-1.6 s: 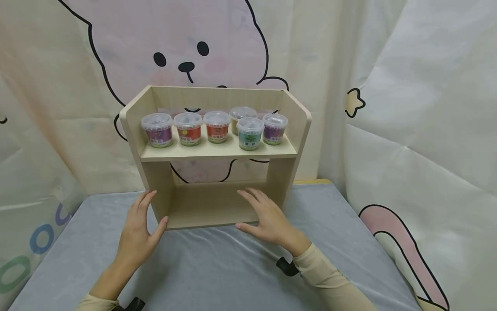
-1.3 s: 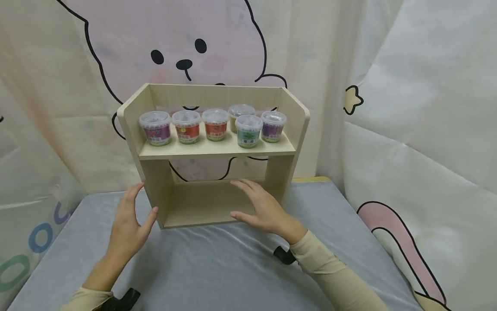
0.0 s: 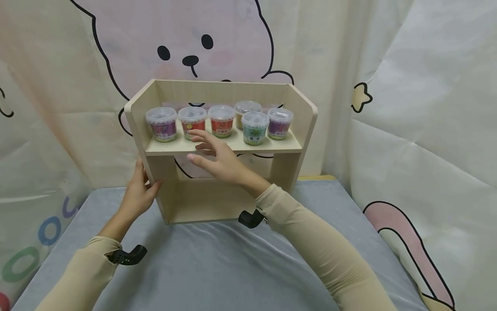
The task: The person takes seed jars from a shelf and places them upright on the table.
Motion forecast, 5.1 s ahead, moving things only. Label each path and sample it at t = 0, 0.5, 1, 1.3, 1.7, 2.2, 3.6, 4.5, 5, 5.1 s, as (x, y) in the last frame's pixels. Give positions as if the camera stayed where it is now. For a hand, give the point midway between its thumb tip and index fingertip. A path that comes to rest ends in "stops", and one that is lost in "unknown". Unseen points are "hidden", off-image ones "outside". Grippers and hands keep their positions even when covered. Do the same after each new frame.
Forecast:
seed jar with purple label: (162, 124) (162, 124) (162, 124) (162, 123) (160, 126) (159, 132) (186, 206) (185, 239) stops
right hand: (191, 144) (173, 126) (168, 120) (169, 118) (168, 119) (158, 124) (189, 207) (187, 240) (189, 238) (190, 236)

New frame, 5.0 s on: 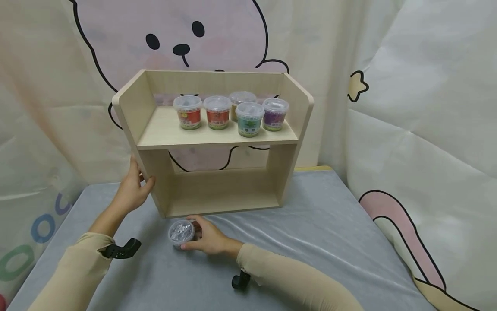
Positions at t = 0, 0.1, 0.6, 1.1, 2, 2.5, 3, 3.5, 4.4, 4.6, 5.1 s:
seed jar with red and yellow label: (188, 112) (188, 112) (188, 112) (188, 112) (188, 113) (185, 112) (181, 116) (179, 118) (186, 137) (190, 149) (203, 166)
right hand: (186, 233) (186, 230) (184, 205) (186, 162) (191, 108) (189, 101) (182, 106) (179, 110) (188, 131) (193, 142) (208, 165)

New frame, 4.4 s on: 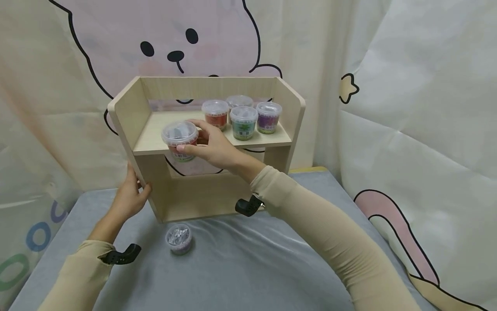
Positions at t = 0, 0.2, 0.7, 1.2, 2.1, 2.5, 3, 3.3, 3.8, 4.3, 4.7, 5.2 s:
seed jar with red and yellow label: (181, 141) (185, 152) (199, 170) (204, 192) (207, 222) (207, 230) (206, 234) stops
right hand: (183, 135) (188, 146) (203, 168) (207, 192) (212, 223) (211, 230) (209, 234) (208, 234) (208, 235) (209, 233) (212, 225) (209, 219)

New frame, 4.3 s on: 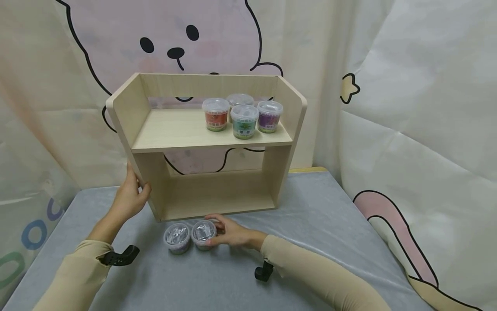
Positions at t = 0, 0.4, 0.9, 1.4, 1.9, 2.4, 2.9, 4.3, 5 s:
seed jar with red label: (216, 114) (216, 114) (216, 114) (216, 114) (216, 114) (216, 114) (215, 115) (204, 118) (199, 126)
right hand: (208, 232) (211, 224) (209, 218) (207, 198) (214, 159) (219, 122) (217, 108) (207, 106) (199, 117)

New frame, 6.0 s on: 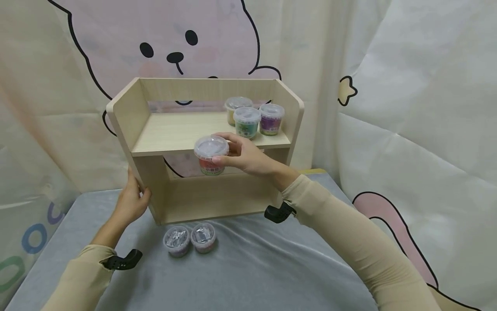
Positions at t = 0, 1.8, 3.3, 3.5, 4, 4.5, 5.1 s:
seed jar with red label: (211, 155) hidden (230, 233) stops

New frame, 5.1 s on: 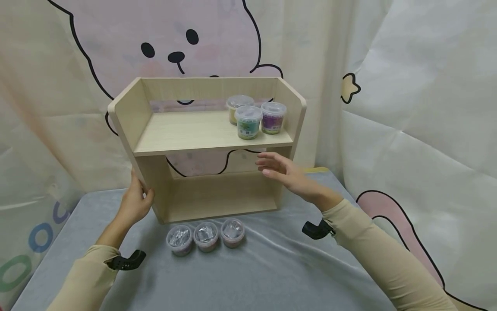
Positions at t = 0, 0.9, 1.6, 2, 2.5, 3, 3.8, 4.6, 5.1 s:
seed jar with green label: (248, 122) (248, 122) (247, 123) (245, 123) (245, 125) (246, 126) (251, 132) (255, 151) (256, 166)
right hand: (264, 163) (265, 120) (254, 110) (251, 111) (250, 114) (250, 116) (256, 121) (262, 142) (262, 161)

